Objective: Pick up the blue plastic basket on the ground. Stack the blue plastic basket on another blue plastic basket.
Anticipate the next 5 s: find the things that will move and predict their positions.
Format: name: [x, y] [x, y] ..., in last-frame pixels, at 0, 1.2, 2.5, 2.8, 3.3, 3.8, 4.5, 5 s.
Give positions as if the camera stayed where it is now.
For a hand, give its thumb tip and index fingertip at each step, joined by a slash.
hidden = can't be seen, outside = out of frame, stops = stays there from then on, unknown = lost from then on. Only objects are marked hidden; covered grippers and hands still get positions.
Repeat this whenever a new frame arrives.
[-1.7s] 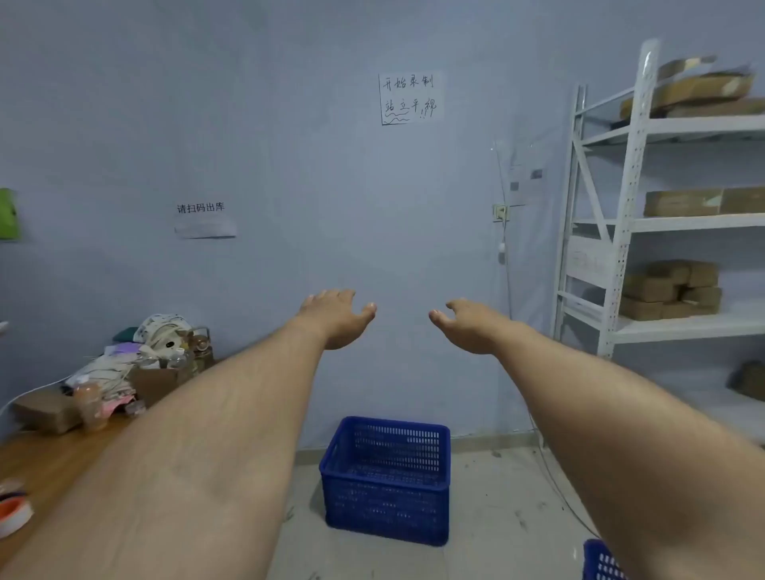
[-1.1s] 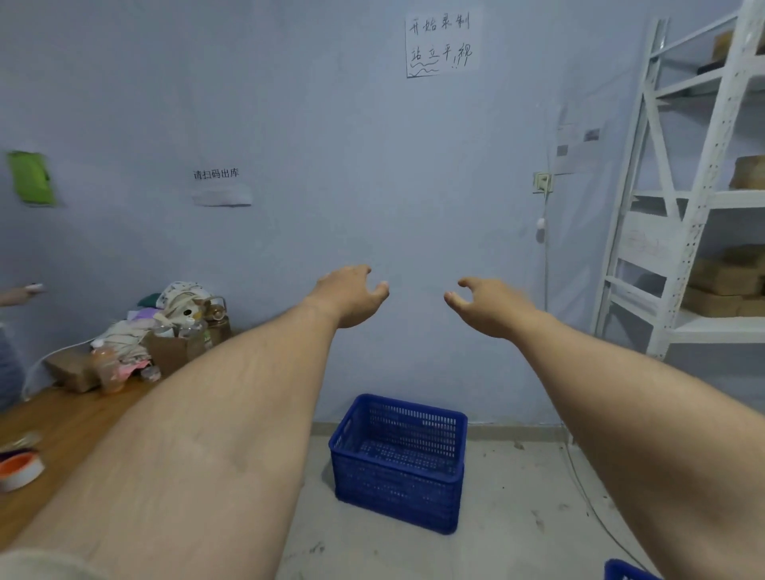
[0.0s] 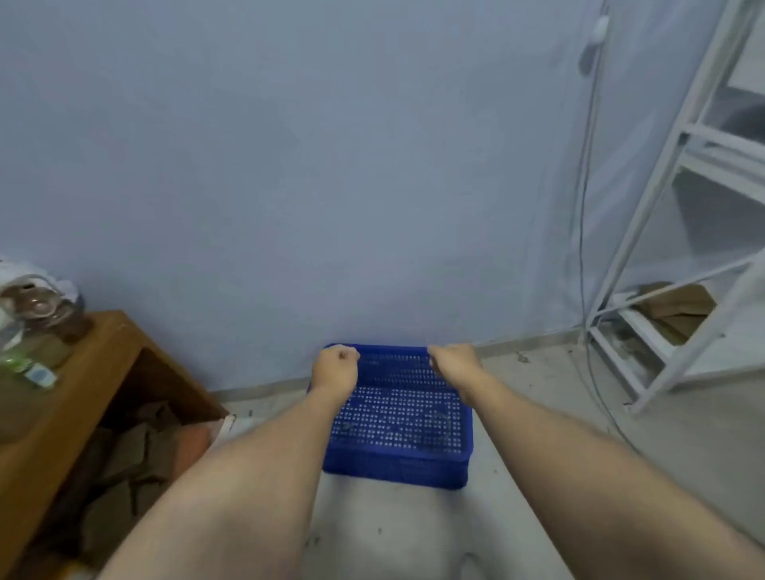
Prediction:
blue plastic basket: [397, 416] [384, 399] [397, 369] stops
left hand: [353, 354]/[365, 364] [340, 418]/[326, 426] [380, 332]/[383, 342] [445, 251]/[441, 255] [648, 360]/[633, 378] unknown
right hand: [429, 356]/[432, 366] [418, 434]/[423, 442] [435, 326]/[433, 329] [493, 257]/[495, 266] [726, 451]/[735, 462] unknown

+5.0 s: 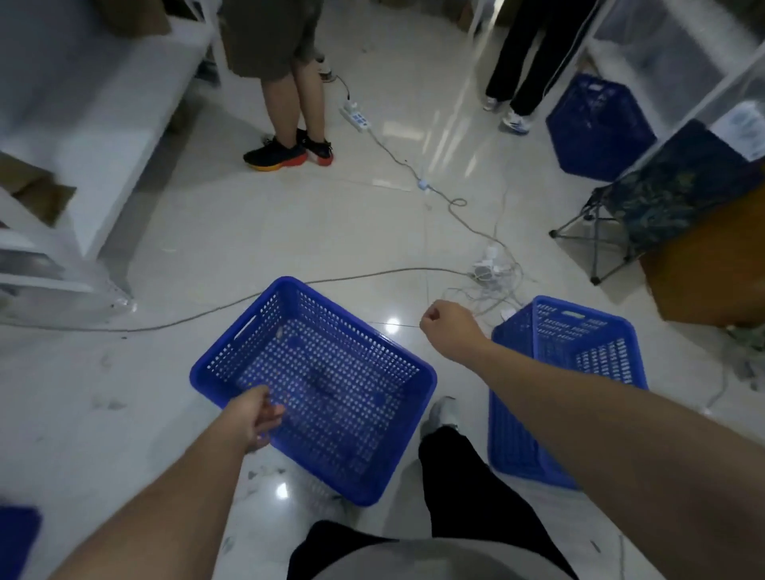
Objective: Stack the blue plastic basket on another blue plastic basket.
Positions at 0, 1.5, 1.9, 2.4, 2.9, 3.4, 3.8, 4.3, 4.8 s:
blue plastic basket: [317, 385] [237, 445] outside outside outside outside outside outside outside
left hand: [270, 389]/[277, 401] outside outside outside outside outside outside outside outside
right hand: [427, 321]/[425, 328] [204, 341]/[212, 336] outside unknown

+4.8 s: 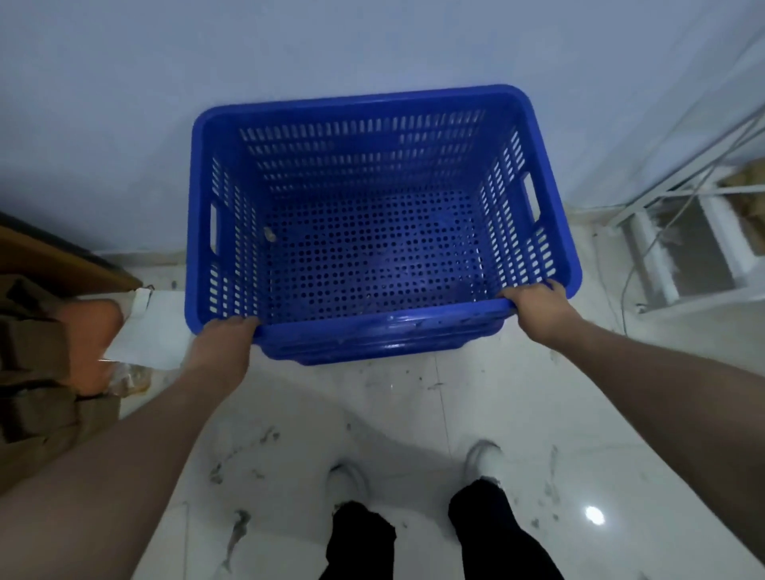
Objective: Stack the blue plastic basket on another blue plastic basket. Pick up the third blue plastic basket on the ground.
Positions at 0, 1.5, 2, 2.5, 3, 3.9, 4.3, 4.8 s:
blue plastic basket: [377, 227] [380, 228] [394, 333] stops
left hand: [236, 340]/[255, 323] [328, 330]/[292, 292] outside unknown
right hand: [529, 310]/[502, 301] [513, 292]/[510, 276] outside unknown

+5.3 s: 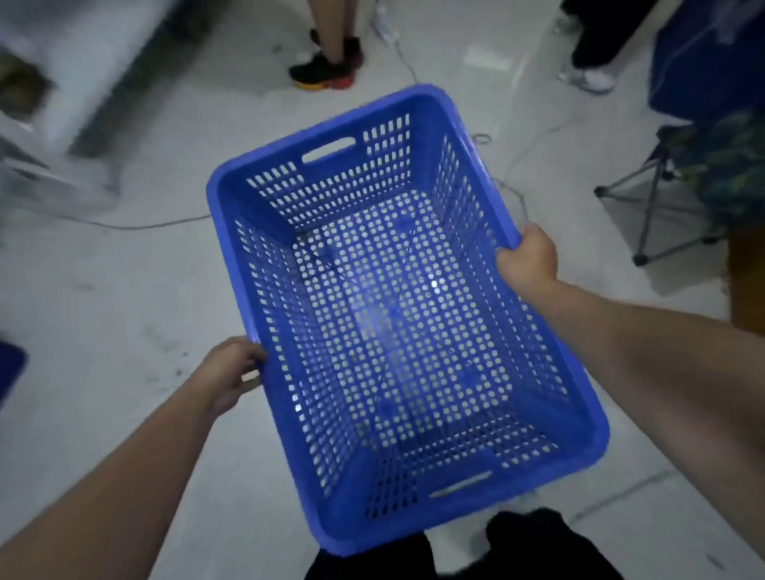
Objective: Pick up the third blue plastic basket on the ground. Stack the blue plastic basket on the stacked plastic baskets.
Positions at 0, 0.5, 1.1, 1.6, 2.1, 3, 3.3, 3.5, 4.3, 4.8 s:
blue plastic basket: [400, 317] [45, 261] outside outside outside outside outside outside outside outside
left hand: [265, 353]/[271, 341] outside outside outside outside outside outside outside outside outside
right hand: [506, 251]/[510, 247] outside outside unknown

